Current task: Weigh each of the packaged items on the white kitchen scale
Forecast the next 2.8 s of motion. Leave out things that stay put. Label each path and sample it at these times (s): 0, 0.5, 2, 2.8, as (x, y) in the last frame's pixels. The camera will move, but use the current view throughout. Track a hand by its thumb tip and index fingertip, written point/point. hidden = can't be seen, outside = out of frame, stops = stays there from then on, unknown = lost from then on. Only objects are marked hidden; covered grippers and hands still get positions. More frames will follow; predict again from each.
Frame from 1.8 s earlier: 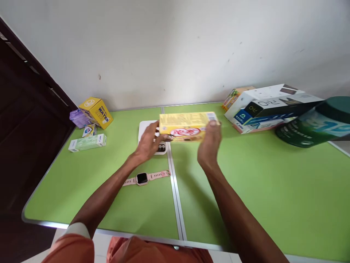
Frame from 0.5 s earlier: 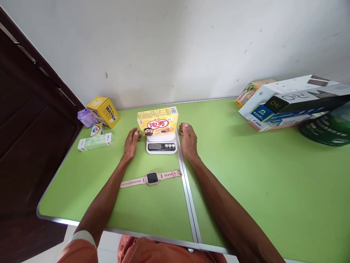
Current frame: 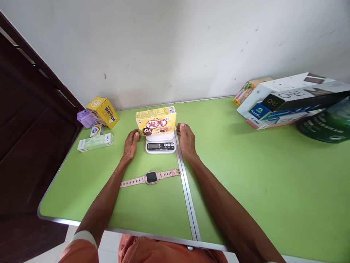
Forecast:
yellow snack box: (156, 121) (156, 121) (156, 120) (97, 161)
left hand: (137, 132)/(139, 131) (139, 133)/(141, 134) (153, 128)/(144, 118) (94, 171)/(87, 160)

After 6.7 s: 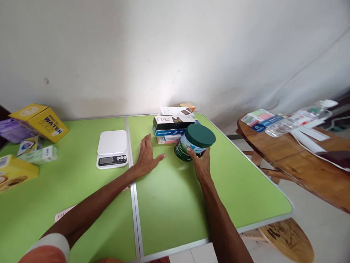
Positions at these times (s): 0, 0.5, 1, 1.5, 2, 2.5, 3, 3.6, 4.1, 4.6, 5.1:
dark green lidded tub: (195, 142) (173, 148) (116, 129) (116, 130) (113, 132) (113, 132) (113, 132) (113, 132) (115, 129) (101, 128) (74, 139)
left hand: (167, 156)/(152, 133) (157, 182)/(148, 148) (116, 149)/(105, 128) (118, 151)/(103, 130) (93, 145)/(91, 140) (91, 146)/(92, 141) (96, 146)/(94, 142) (110, 152)/(98, 138) (125, 148)/(104, 125) (112, 143)/(92, 127) (88, 148)/(64, 139)
right hand: (190, 147)/(198, 142) (154, 160)/(168, 151) (102, 144)/(117, 131) (105, 144)/(120, 130) (141, 138)/(139, 136) (140, 138)/(138, 140) (138, 138)/(136, 141) (136, 139)/(134, 142) (123, 138)/(123, 130) (97, 138)/(104, 135) (59, 149)/(72, 138)

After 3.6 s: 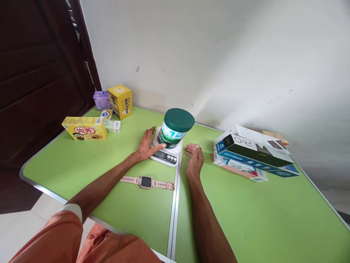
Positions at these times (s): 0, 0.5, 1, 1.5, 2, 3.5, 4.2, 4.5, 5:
dark green lidded tub: (175, 128) (179, 126) (170, 120) (138, 120) (131, 110) (128, 107) stops
black and white R&O box: (258, 149) (258, 149) (258, 149) (258, 149) (258, 149) (260, 147) (196, 128) (171, 132) (171, 136)
left hand: (166, 145)/(156, 127) (183, 148)/(169, 117) (173, 138)/(160, 115) (144, 132)/(130, 116) (133, 121)/(123, 109) (242, 148)/(235, 134) (185, 129)/(179, 116) (162, 133)/(157, 122) (156, 132)/(150, 122)
right hand: (198, 145)/(188, 146) (190, 139)/(187, 130) (173, 129)/(172, 128) (132, 124)/(139, 119) (129, 120)/(135, 111) (305, 156)/(289, 154) (220, 137)/(219, 134) (186, 140)/(189, 136) (193, 144)/(188, 141)

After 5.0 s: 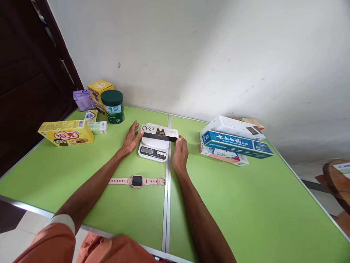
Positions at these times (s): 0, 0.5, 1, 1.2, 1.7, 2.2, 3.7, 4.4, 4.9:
black and white R&O box: (160, 132) (160, 132) (160, 132) (160, 132) (160, 132) (160, 132) (125, 154) (65, 138) (89, 118)
left hand: (144, 131)/(138, 121) (141, 130)/(138, 124) (141, 130)/(140, 126) (142, 130)/(141, 126) (143, 131)/(141, 127) (143, 132)/(140, 125) (109, 161)/(103, 148) (39, 150)/(25, 127) (72, 116)/(75, 110)
right hand: (180, 139)/(176, 136) (180, 139)/(174, 140) (179, 140)/(174, 141) (179, 140)/(174, 141) (179, 140)/(173, 140) (179, 140)/(174, 138) (141, 156)/(146, 141) (95, 143)/(101, 123) unknown

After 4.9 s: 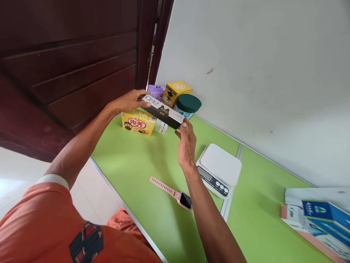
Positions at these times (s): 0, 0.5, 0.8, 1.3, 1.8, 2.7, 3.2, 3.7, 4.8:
black and white R&O box: (163, 112) (163, 111) (161, 121) (157, 114) stops
blue toothpaste box: (328, 219) (328, 219) (328, 219) (328, 219) (328, 219) outside (231, 156) (225, 158) (233, 161)
left hand: (153, 105)/(154, 100) (154, 104)/(158, 98) (150, 109)/(151, 108) (189, 107)/(178, 100) (304, 253)/(295, 233) outside/(344, 194) (226, 152)/(216, 129) (210, 140)/(202, 130) (209, 143)/(203, 137)

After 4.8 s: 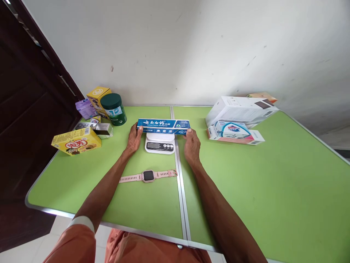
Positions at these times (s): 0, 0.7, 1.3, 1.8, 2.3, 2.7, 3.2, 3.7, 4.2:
right hand: (191, 129)/(182, 131) (196, 125)/(185, 126) (198, 126)/(187, 127) (197, 125)/(188, 129) (195, 125)/(186, 129) (193, 124)/(183, 131) (192, 124)/(185, 130) (190, 127)/(187, 133) (188, 128)/(184, 133)

